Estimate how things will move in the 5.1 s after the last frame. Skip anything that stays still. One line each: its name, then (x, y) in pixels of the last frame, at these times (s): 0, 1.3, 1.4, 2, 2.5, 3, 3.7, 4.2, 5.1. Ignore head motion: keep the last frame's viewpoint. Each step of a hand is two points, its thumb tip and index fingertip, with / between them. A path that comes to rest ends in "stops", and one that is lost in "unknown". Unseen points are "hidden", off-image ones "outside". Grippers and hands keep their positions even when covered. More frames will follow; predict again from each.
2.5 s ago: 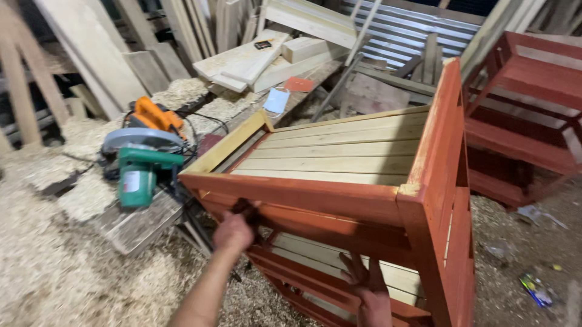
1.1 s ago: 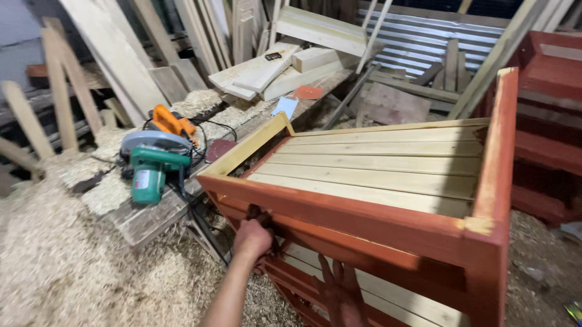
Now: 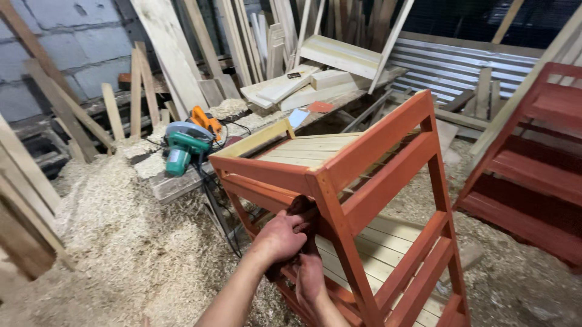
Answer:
red-brown staining rag: (303, 223) (309, 159) (306, 160) (280, 231) (273, 313) outside outside outside hidden
left hand: (300, 235)/(305, 219) (307, 164)/(304, 149) (303, 164)/(295, 148) (267, 218)/(247, 197) (260, 304)/(240, 281) outside outside outside outside
right hand: (295, 254)/(292, 257) (314, 261)/(299, 255) (329, 261)/(312, 253) (331, 277)/(307, 266) (313, 303)/(283, 288) outside outside outside outside

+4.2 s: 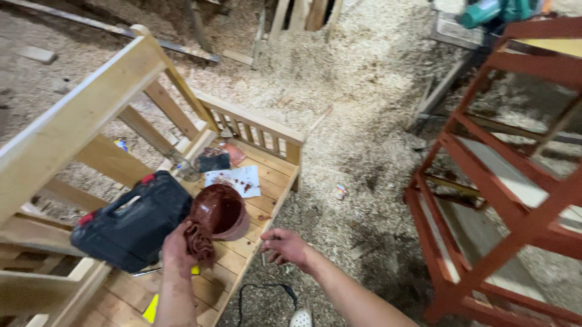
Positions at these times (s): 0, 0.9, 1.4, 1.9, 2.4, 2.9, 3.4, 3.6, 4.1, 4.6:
partly red-stained wooden shelf rack with pale slats: (505, 177) (505, 177) (505, 177) (505, 177) (505, 177) (505, 177) (501, 162) (502, 159) (510, 191) (519, 221)
left hand: (191, 219)/(195, 214) (218, 212)/(215, 210) (238, 215)/(236, 216) (357, 217)/(356, 221) (505, 229)/(506, 229) outside outside outside outside (580, 310)/(573, 275)
right hand: (267, 243)/(262, 239) (292, 244)/(286, 240) (310, 245)/(303, 241) (394, 260)/(383, 252) (552, 308)/(530, 291) outside outside outside outside outside

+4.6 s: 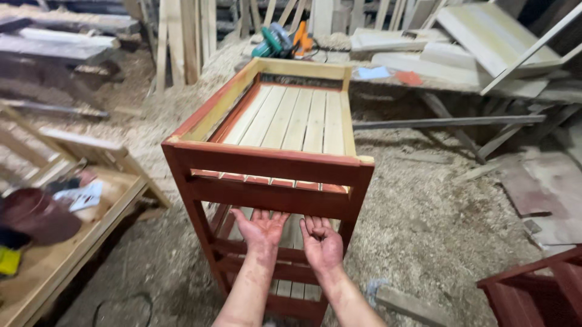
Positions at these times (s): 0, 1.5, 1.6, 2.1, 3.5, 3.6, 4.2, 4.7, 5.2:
partly red-stained wooden shelf rack with pale slats: (277, 182) (260, 208) (260, 208) (260, 208) (263, 185) (265, 186) (268, 183) (277, 184) (273, 182)
left hand: (230, 209)/(262, 197) (242, 231)/(250, 232) (273, 204)/(277, 207) (272, 161)/(277, 170) (277, 169)/(258, 163) (277, 170)/(259, 163) (304, 180)/(282, 179) (279, 197)/(273, 204) (203, 275)/(171, 304)
right hand: (317, 229)/(317, 206) (342, 284)/(329, 284) (355, 258)/(343, 258) (355, 206)/(340, 205) (273, 158)/(261, 146) (272, 160)/(258, 148) (274, 161)/(259, 152) (285, 112)/(279, 117) (274, 92)/(278, 84)

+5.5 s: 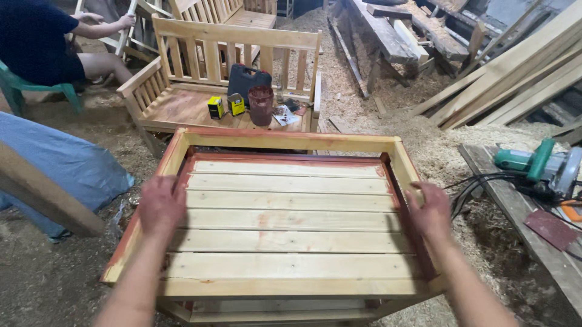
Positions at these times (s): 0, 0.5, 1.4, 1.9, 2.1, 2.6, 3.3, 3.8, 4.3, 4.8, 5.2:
partly red-stained wooden shelf rack with pale slats: (286, 227) (284, 230) (294, 222) (345, 227) (369, 233) (399, 247) (387, 232) (396, 219) (381, 222) (372, 223) (351, 221)
left hand: (183, 185)/(173, 180) (154, 192)/(160, 195) (154, 186)/(151, 182) (234, 143)/(232, 141) (268, 144)/(267, 143) (332, 141)/(332, 142) (364, 128)/(366, 128) (386, 116)/(390, 120) (400, 159)/(399, 149) (367, 205)/(385, 196) (318, 228)/(351, 212)
right hand: (409, 192)/(417, 186) (434, 198)/(421, 186) (437, 220)/(440, 222) (526, 292)/(528, 304) outside outside outside (344, 222)/(379, 214) (324, 246)/(363, 215) (331, 220)/(367, 217) (292, 234)/(345, 237)

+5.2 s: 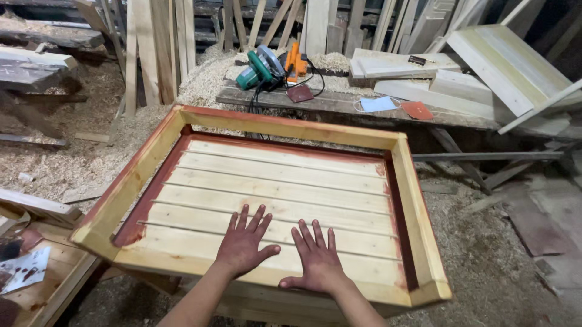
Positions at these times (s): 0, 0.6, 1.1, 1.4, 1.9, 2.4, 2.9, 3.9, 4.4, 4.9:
partly red-stained wooden shelf rack with pale slats: (273, 218) (269, 206) (268, 207) (274, 204) (273, 193) (269, 199) (275, 192) (280, 176) (283, 181) (283, 172)
left hand: (281, 252)/(269, 214) (225, 251)/(242, 225) (232, 251)/(249, 233) (248, 252)/(263, 228) (247, 214)/(260, 192) (236, 224)/(252, 203) (238, 195)/(258, 173) (268, 155)/(259, 123) (266, 159)/(260, 124) (227, 185)/(219, 150)
right hand: (280, 286)/(295, 227) (308, 257)/(289, 227) (307, 259)/(290, 231) (324, 245)/(310, 219) (323, 209)/(314, 187) (320, 221)/(310, 199) (320, 196)/(310, 174) (302, 156)/(307, 126) (296, 156)/(303, 124) (243, 181)/(236, 148)

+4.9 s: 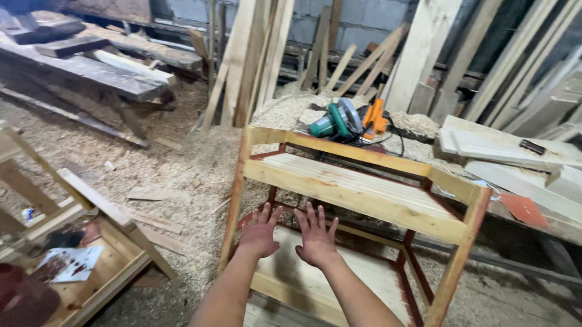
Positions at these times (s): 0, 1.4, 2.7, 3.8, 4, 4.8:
left hand: (278, 247)/(280, 206) (84, 314)/(81, 276) outside (46, 325)/(55, 322) (36, 316)/(44, 310) outside
right hand: (297, 249)/(298, 209) (97, 318)/(92, 270) outside/(33, 305) outside/(36, 301) outside/(40, 300) outside/(39, 303)

